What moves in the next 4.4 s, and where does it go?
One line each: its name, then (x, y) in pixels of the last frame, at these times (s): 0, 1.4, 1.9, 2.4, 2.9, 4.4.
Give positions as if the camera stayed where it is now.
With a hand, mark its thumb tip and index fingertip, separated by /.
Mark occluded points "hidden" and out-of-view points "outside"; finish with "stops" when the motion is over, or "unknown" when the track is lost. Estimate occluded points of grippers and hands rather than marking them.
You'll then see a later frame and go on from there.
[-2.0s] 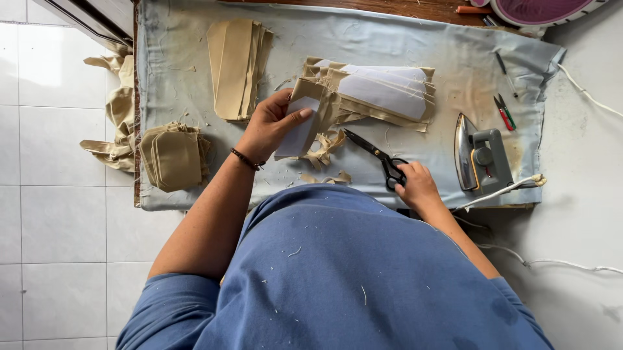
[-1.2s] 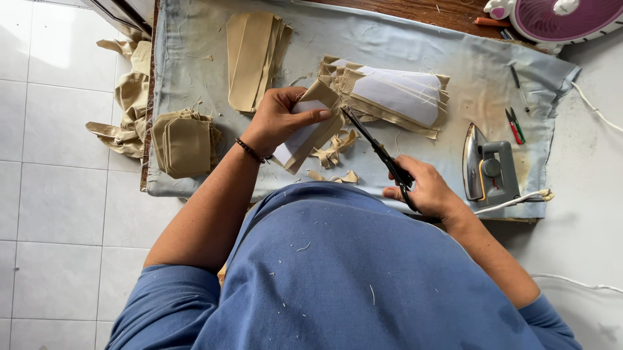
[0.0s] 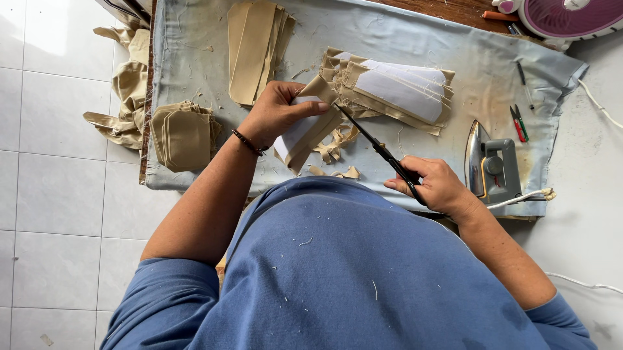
beige fabric cuff with white interfacing: (308, 128) (311, 132) (313, 135) (307, 153) (308, 155) (321, 139)
left hand: (329, 113)/(322, 117) (336, 122)/(327, 124) (340, 127)/(331, 129) (336, 151)/(331, 147) (338, 157)/(332, 153) (347, 129)/(342, 127)
right hand: (388, 186)/(402, 185) (376, 185)/(393, 186) (381, 195)/(395, 189) (395, 188)/(417, 179) (393, 190)/(419, 183) (385, 193)/(407, 183)

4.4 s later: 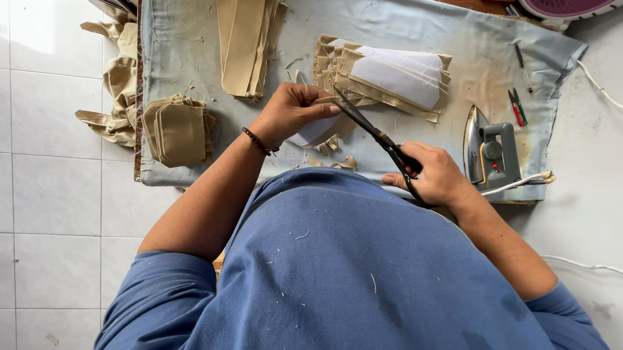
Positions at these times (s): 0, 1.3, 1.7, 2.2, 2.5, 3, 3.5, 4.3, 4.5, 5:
large black scissors: (386, 142) (386, 142) (404, 83) (556, 47) (461, 107) (428, 59) (375, 138) stops
beige fabric cuff with white interfacing: (316, 128) (319, 131) (342, 137) (390, 94) (352, 96) (336, 124) (317, 102) stops
left hand: (342, 117)/(338, 115) (343, 120)/(338, 120) (363, 130)/(361, 126) (328, 137)/(322, 122) (306, 80)/(302, 80) (365, 129)/(351, 112) (340, 90)/(321, 84) (341, 90)/(321, 88) (339, 92)/(320, 90) (340, 92)/(324, 99)
right hand: (383, 181)/(405, 171) (385, 176)/(410, 176) (360, 141)/(379, 132) (469, 78)/(492, 83) (414, 134)/(434, 140) (361, 111)/(386, 114) (367, 181)/(382, 176) (366, 169)/(384, 176) stops

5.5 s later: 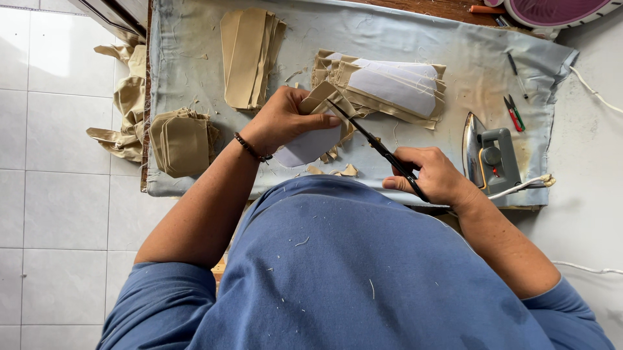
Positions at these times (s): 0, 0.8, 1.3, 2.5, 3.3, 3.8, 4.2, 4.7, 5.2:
large black scissors: (377, 145) (380, 145) (378, 146) (367, 147) (374, 146) (391, 145) stops
beige fabric cuff with white interfacing: (311, 135) (315, 129) (318, 132) (322, 115) (325, 114) (325, 107) (323, 126) (315, 109) (330, 139)
left hand: (341, 128)/(327, 130) (337, 111)/(328, 119) (334, 110)/(331, 118) (313, 96)/(315, 98) (319, 107)/(319, 96) (319, 104)/(327, 85) (334, 114)/(345, 93) (325, 97)/(334, 88) (332, 106)/(332, 97)
right hand: (382, 186)/(400, 179) (381, 181)/(402, 182) (378, 179)/(398, 183) (371, 181)/(382, 166) (331, 125)/(348, 103) (351, 97)/(351, 84) (346, 110)/(348, 103) (342, 119)/(351, 85) (349, 110)/(339, 92)

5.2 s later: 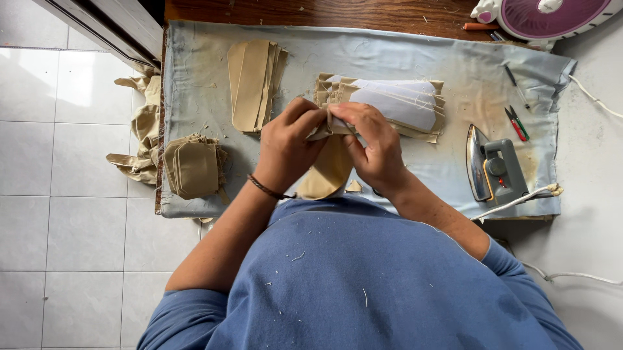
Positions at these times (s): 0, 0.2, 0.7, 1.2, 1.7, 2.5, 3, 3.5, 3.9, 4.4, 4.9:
beige fabric cuff with white interfacing: (328, 160) (333, 169) (341, 172) (334, 169) (346, 151) (337, 136) (338, 165) (379, 135) (339, 144) (345, 147) (365, 102)
left hand: (329, 129)/(328, 121) (333, 146)/(333, 140) (345, 135)/(342, 147) (333, 114)/(341, 121) (335, 133)/(324, 118) (342, 137)/(344, 135) (343, 149)/(344, 145) (335, 167)/(342, 166) (344, 146)/(343, 141) (344, 159)/(344, 122) (332, 129)/(323, 131)
right hand: (344, 133)/(333, 117) (344, 144)/(340, 128) (365, 138)/(381, 123) (364, 142)/(380, 126) (385, 131)/(395, 109) (374, 124)/(370, 133) (357, 143)/(362, 147) (434, 93)/(430, 107) (353, 131)/(345, 135) (353, 143)/(357, 145) (341, 147)/(359, 145)

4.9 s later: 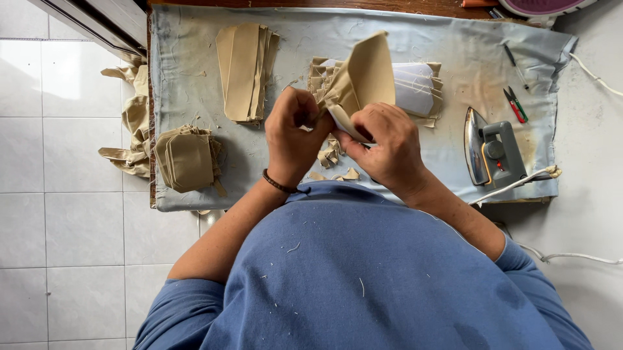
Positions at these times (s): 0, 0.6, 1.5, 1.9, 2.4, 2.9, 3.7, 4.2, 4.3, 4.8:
beige fabric cuff with white interfacing: (358, 86) (340, 82) (382, 101) (379, 87) (372, 100) (355, 111) (335, 130) (331, 135) (332, 137) (311, 113)
left hand: (324, 115)/(315, 118) (343, 133)/(351, 126) (332, 156)/(332, 128) (320, 114)/(300, 107) (288, 102)/(293, 104) (282, 105)/(284, 102) (329, 125)/(337, 114) (310, 118)/(305, 124) (314, 117)/(309, 118) (246, 98)/(246, 96)
right hand: (334, 135)/(353, 132) (354, 115)/(367, 122) (425, 83)/(419, 59) (441, 86)/(442, 74) (446, 102)/(447, 82) (423, 98)/(432, 83) (337, 124)/(339, 110) (338, 119)/(342, 123) (335, 120)/(340, 123) (371, 111)/(376, 105)

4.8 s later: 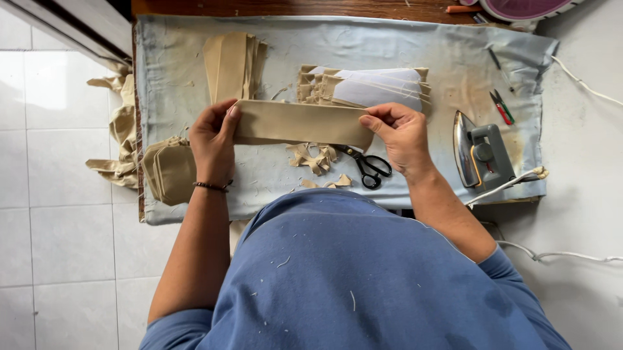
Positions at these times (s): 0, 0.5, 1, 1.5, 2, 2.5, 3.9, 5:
large black scissors: (357, 156) (357, 156) (357, 156) (357, 156) (357, 156) (357, 156) (357, 156) (395, 174)
beige fabric cuff with white interfacing: (302, 123) (301, 129) (314, 133) (219, 83) (224, 79) stops
beige fabric cuff with white interfacing: (377, 94) (377, 94) (377, 94) (377, 94) (377, 94) (389, 89) (345, 94) (335, 88)
left hand: (236, 111)/(236, 108) (238, 128)/(235, 127) (263, 157)/(256, 145) (228, 125)/(224, 129) (273, 132)/(267, 129) (326, 109)/(330, 106) (292, 117)/(297, 104) (339, 111)/(336, 101)
right hand: (361, 121)/(367, 115) (360, 119)/(366, 112) (363, 103)/(365, 97) (345, 117)/(344, 109) (472, 282)/(464, 315) (507, 262)/(494, 290) (415, 164)/(418, 153) (386, 207)/(393, 206)

